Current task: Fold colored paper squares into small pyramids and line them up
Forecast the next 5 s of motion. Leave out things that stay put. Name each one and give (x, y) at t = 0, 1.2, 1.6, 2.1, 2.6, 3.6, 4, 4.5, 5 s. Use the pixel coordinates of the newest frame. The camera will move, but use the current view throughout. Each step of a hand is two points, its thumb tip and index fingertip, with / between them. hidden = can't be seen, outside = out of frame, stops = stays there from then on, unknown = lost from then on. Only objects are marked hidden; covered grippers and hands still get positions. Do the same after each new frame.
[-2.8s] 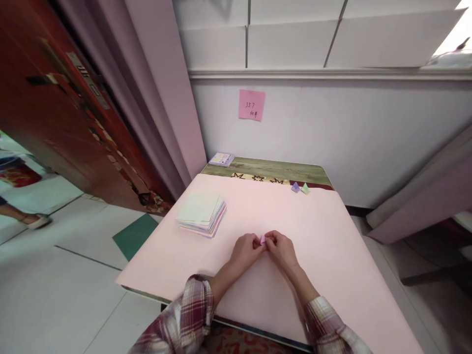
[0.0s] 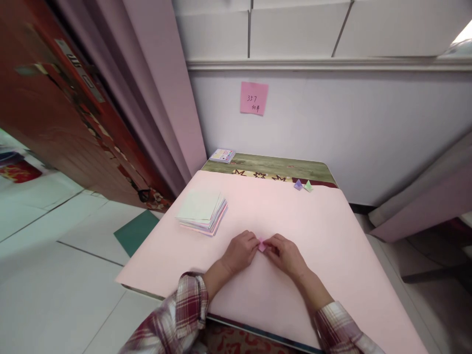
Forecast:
pink folded paper pyramid: (262, 247) (261, 240) (262, 242) (261, 242) (261, 243) (259, 241) (257, 237) (266, 214) (273, 211)
left hand: (259, 246)/(261, 248) (258, 239)/(257, 243) (258, 239)/(257, 243) (257, 241)/(260, 242) (258, 249)/(264, 243) (257, 244)/(261, 240) (259, 238)/(258, 229) (268, 211)/(266, 217) (273, 202)/(270, 209)
right hand: (266, 246)/(263, 247) (266, 240)/(267, 244) (266, 241)/(266, 244) (267, 244)/(263, 244) (266, 252)/(259, 244) (263, 239)/(266, 240) (261, 237)/(263, 242) (267, 214)/(268, 220) (276, 204)/(275, 216)

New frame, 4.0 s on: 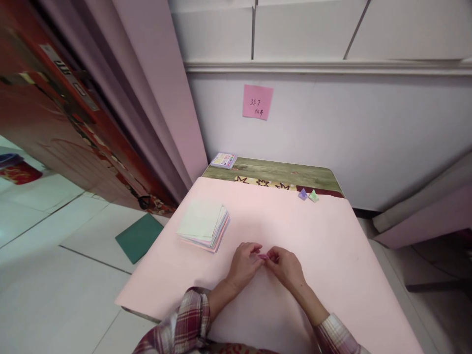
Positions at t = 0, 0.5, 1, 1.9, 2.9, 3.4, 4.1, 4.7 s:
pink folded paper pyramid: (263, 257) (274, 242) (282, 242) (288, 231) (292, 235) (283, 237) (281, 237) (271, 248)
left hand: (264, 259)/(264, 248) (276, 241)/(274, 245) (283, 233)/(279, 239) (290, 236)/(284, 231) (297, 241)/(295, 230) (286, 234)/(285, 236) (290, 246)/(284, 240) (278, 254)/(275, 250)
right hand: (266, 256)/(269, 261) (275, 243)/(276, 247) (286, 234)/(284, 246) (294, 233)/(290, 232) (307, 239)/(299, 236) (289, 237)/(287, 237) (289, 239)/(287, 240) (282, 252)/(274, 249)

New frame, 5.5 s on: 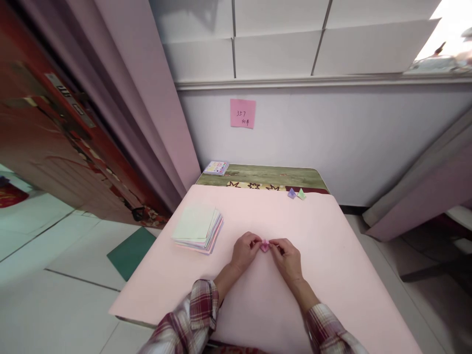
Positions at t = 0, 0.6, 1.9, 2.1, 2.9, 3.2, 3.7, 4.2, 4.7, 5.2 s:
left hand: (259, 243)/(262, 244) (253, 245)/(255, 246) (257, 252)/(262, 251) (258, 252)/(263, 250) (258, 250)/(264, 250) (258, 254)/(262, 254) (260, 246)/(261, 248) (261, 244)/(264, 244) (263, 246)/(265, 247) (264, 245)/(265, 248)

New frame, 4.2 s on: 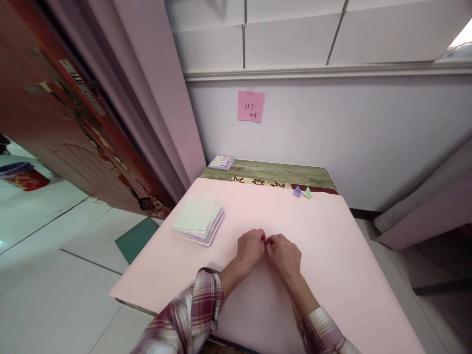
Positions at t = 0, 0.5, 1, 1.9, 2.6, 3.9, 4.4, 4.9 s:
pink folded paper pyramid: (266, 243) (266, 242) (267, 242) (270, 246) (267, 251) stops
left hand: (261, 240)/(264, 240) (263, 242)/(265, 244) (265, 242)/(265, 244) (265, 244)/(268, 248) (265, 253)/(275, 239) (255, 244)/(260, 237) (250, 255)/(260, 251) (253, 258)/(263, 257)
right hand: (270, 241)/(268, 245) (270, 243)/(267, 246) (270, 242)/(269, 246) (272, 242)/(277, 247) (276, 251)/(271, 252) (278, 245)/(274, 243) (272, 247)/(264, 246) (270, 248)/(265, 254)

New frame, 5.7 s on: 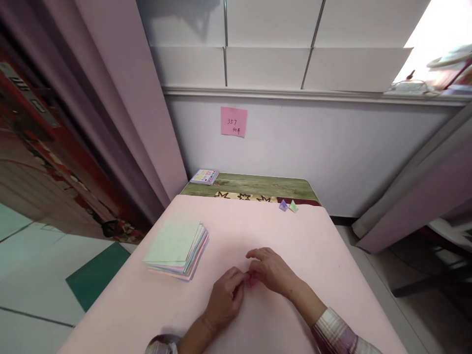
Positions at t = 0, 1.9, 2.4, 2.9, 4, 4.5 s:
pink folded paper pyramid: (251, 279) (302, 208) stops
pale green paper square: (173, 242) (173, 242) (175, 243) (179, 245) (179, 240) (189, 242)
left hand: (243, 285)/(253, 280) (240, 288)/(246, 285) (180, 262)/(180, 252) (180, 262)/(185, 255) (176, 256)/(175, 260) (200, 265)/(207, 260)

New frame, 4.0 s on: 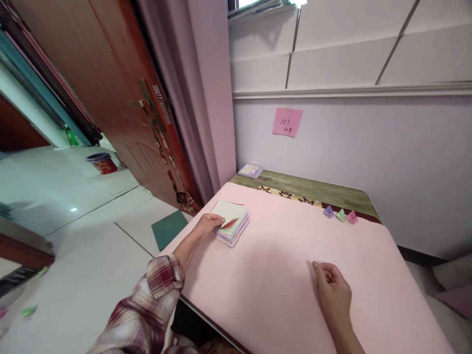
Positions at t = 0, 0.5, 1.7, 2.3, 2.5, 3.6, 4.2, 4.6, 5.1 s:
pale green paper square: (228, 212) (238, 213) (290, 259) (289, 257) (289, 255) (297, 258) (297, 261) (293, 259) (288, 257)
left hand: (228, 221)/(225, 224) (248, 228)/(253, 227) (281, 267)/(289, 258) (270, 251)/(271, 242) (264, 248)/(267, 239) (290, 277)/(299, 270) (291, 273)/(289, 276) (294, 257)/(294, 254) (291, 259)/(290, 252)
right hand: (314, 264)/(317, 270) (313, 265)/(315, 268) (310, 262)/(307, 259) (297, 290)/(297, 272) (303, 282)/(296, 277) (309, 261)/(318, 260) (318, 261)/(317, 257) (314, 263)/(311, 254) (306, 276)/(298, 268)

